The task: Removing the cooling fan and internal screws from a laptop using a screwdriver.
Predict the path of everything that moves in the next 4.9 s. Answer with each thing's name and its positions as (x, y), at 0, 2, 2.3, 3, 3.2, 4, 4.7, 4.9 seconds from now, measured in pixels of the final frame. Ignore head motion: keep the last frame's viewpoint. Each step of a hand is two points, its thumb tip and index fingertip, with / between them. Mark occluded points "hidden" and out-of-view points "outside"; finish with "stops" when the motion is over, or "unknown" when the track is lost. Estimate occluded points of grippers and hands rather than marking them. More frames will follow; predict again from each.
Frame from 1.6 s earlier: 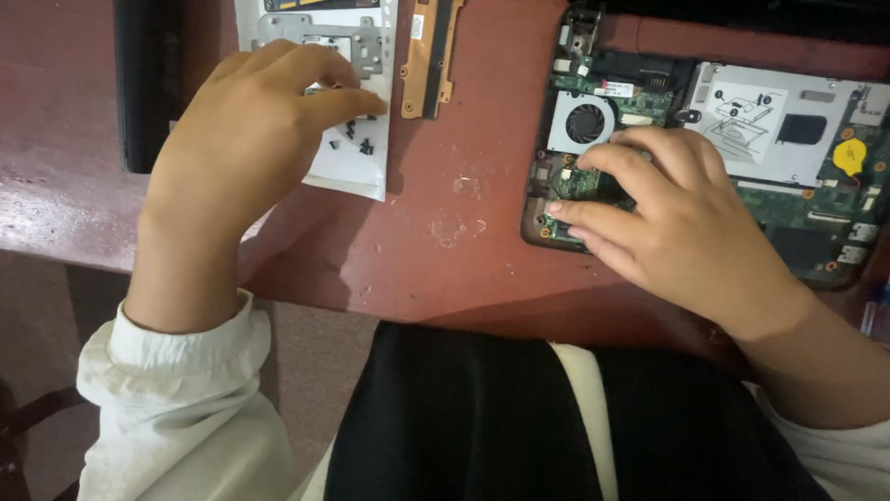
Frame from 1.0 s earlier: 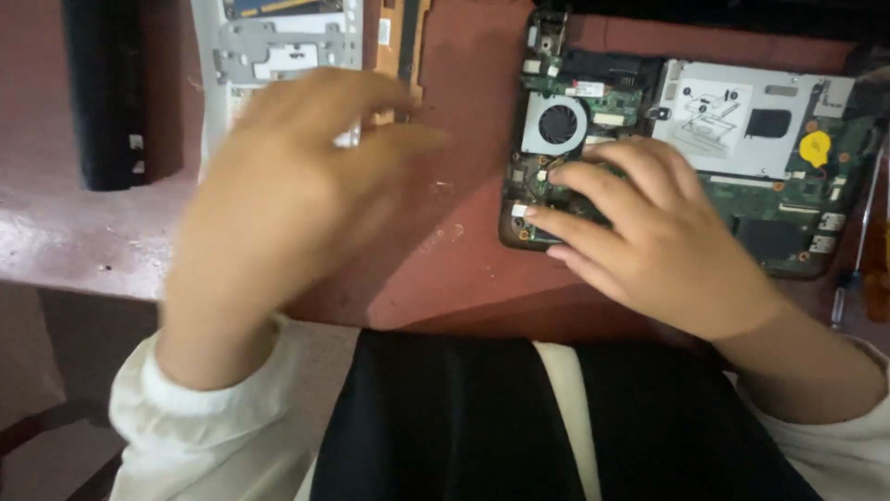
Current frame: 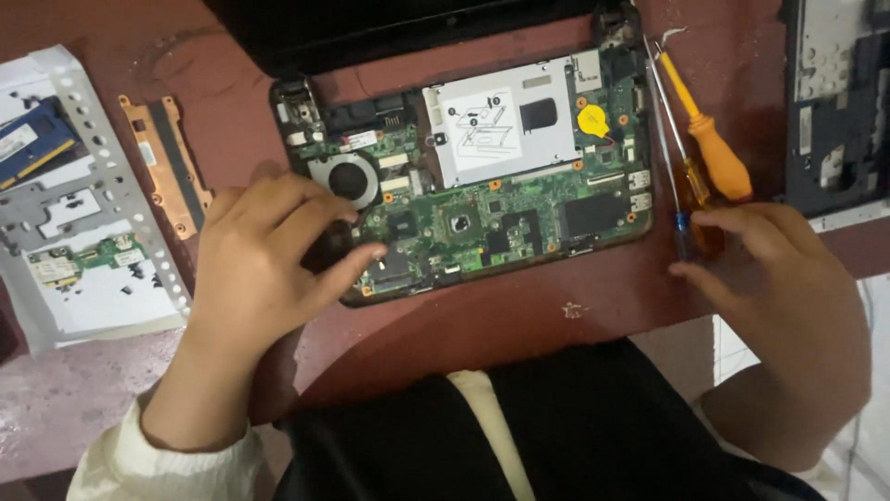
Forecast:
orange screwdriver with yellow shaft: (706, 135) (844, 94) (589, 95) (366, 172) (422, 183) (327, 141) (241, 150) (308, 150)
left hand: (385, 248)/(349, 216) (346, 328)/(305, 188) (354, 298)/(319, 204) (360, 288)/(301, 201) (361, 288)/(305, 201) (367, 280)/(319, 207) stops
right hand: (680, 277)/(705, 214) (799, 110)/(773, 86) (718, 84)/(691, 113) (430, 204)/(386, 212) (495, 227)/(426, 197) (380, 189)/(330, 125) (324, 199)/(271, 154) (387, 225)/(345, 128)

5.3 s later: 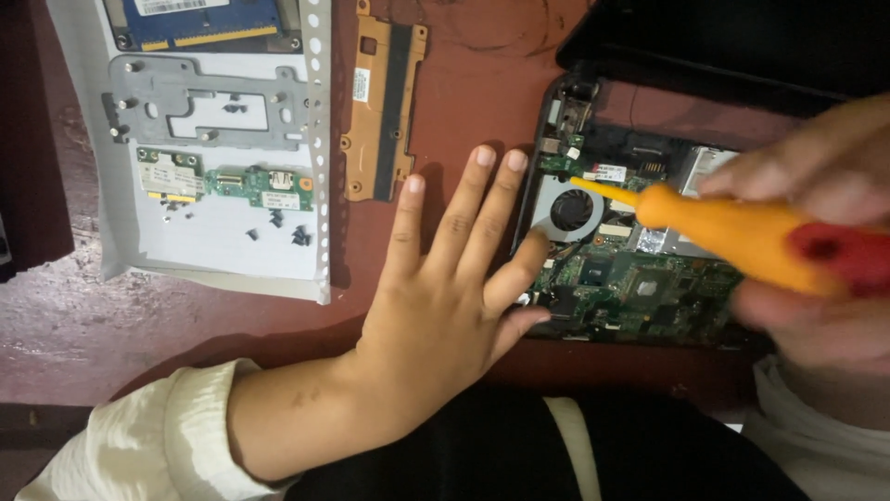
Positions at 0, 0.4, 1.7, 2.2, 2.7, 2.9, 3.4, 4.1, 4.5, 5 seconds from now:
orange screwdriver with yellow shaft: (723, 228) (732, 212) (731, 220) (727, 206) (731, 188) (726, 189) (726, 203) (726, 221) (786, 229) (742, 280)
left hand: (553, 317)/(541, 225) (550, 318)/(540, 227) (557, 349)/(582, 238) (556, 350)/(581, 238) (556, 350)/(580, 238) (556, 349)/(579, 237) (556, 348)/(579, 238) (547, 351)/(596, 262) (547, 344)/(575, 256) (548, 343)/(560, 236)
right hand: (722, 283)/(731, 200) (761, 270)/(809, 156) (765, 304)/(770, 173) (824, 241)/(796, 234) (873, 223)/(754, 147) (840, 282)/(806, 179) (727, 237)/(740, 195) (869, 244)/(821, 199) (864, 255)/(832, 216) (889, 364)/(792, 265)

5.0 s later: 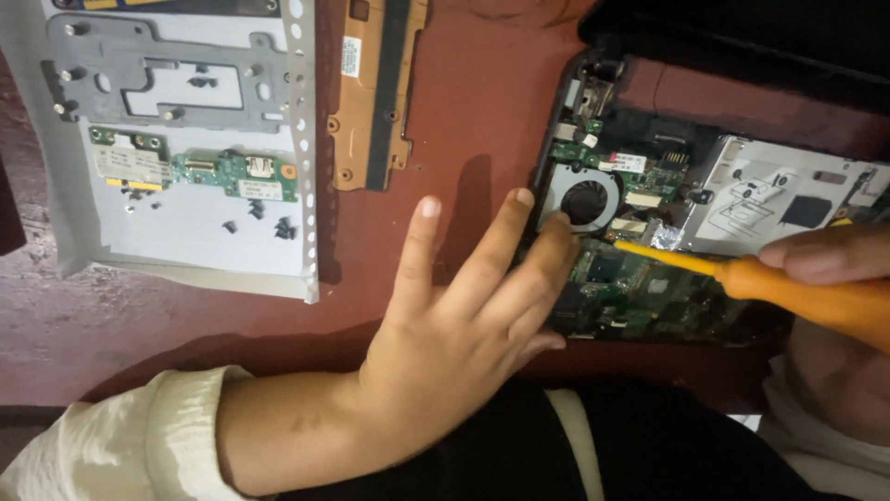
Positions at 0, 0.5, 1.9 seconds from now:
orange screwdriver with yellow shaft: (758, 283) (750, 292) (760, 307)
left hand: (550, 344)/(569, 235) (548, 309)/(585, 257) (553, 346)/(560, 251)
right hand: outside/(811, 267) (871, 351)/(798, 270) (835, 356)/(873, 334)

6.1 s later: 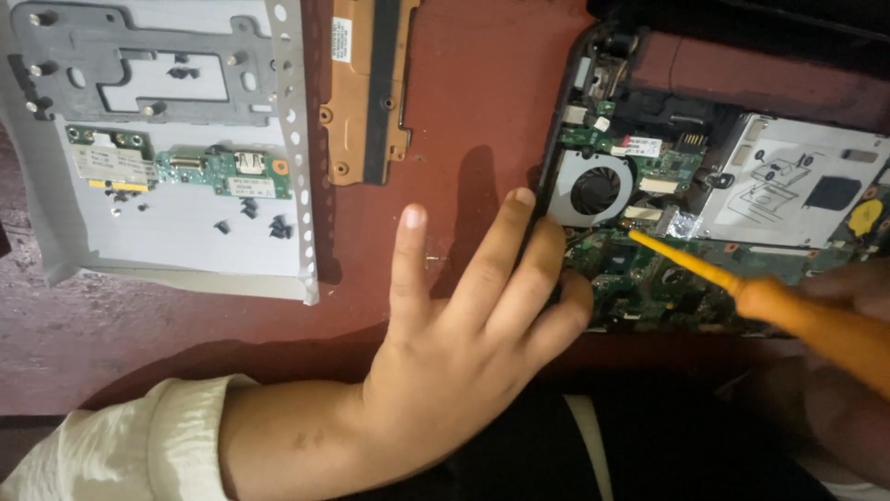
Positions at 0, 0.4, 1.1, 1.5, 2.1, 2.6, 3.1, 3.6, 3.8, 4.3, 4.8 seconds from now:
orange screwdriver with yellow shaft: (772, 302) (770, 301) (834, 302) outside outside stops
left hand: (568, 281)/(562, 287) (566, 280)/(557, 288) (566, 337)/(561, 280) (576, 313)/(564, 304) (544, 276)/(574, 284) (552, 306)/(557, 211) (539, 285)/(553, 195) (517, 229)/(541, 198) (539, 287)/(552, 197) (591, 270)/(608, 226) (561, 221)/(614, 215)
right hand: (811, 311)/(752, 323) (778, 345)/(787, 287) outside unknown

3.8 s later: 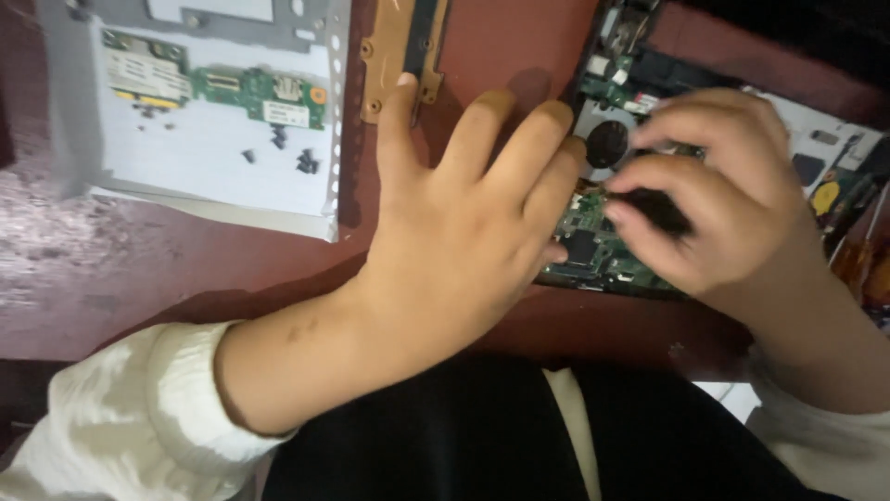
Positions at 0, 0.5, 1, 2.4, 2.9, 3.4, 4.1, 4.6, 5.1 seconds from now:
left hand: (540, 240)/(564, 140) (598, 203)/(620, 152) (569, 165)/(613, 168) unknown
right hand: (612, 191)/(626, 181) (698, 314)/(716, 304) (678, 316)/(693, 305) (669, 313)/(684, 302) (679, 304)/(698, 296) (688, 304)/(696, 301) (684, 307)/(692, 297) (675, 300)/(687, 300) (673, 294)/(686, 297)

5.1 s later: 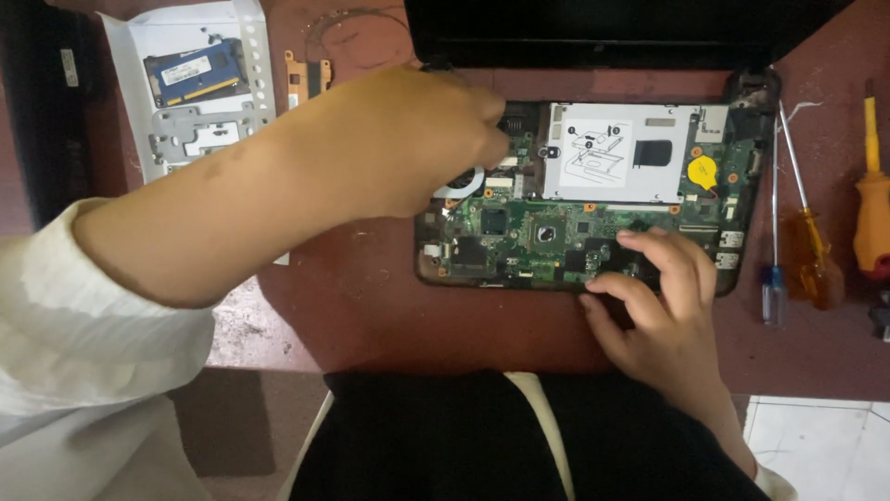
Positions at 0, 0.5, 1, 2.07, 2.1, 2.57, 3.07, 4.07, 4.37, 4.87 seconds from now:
orange screwdriver with yellow shaft: (873, 192) (873, 192) (873, 192) (873, 192) (873, 192) (873, 192) (878, 194) (847, 163) (618, 215) (539, 196)
left hand: (410, 163)/(458, 169) (427, 139)/(429, 173) (438, 136)/(452, 147) (387, 206)/(462, 177) (379, 223)/(467, 181) (441, 231)/(422, 219) (433, 223)/(406, 212) (404, 207)/(399, 182) (415, 196)/(416, 164) (421, 186)/(421, 152)
right hand: (590, 287)/(596, 286) (589, 289)/(598, 286) (590, 292)/(600, 285) (829, 281)/(880, 261) (841, 281)/outside (852, 243)/outside (859, 210)/outside (871, 226)/outside (728, 238)/(703, 165) (568, 242)/(571, 190)

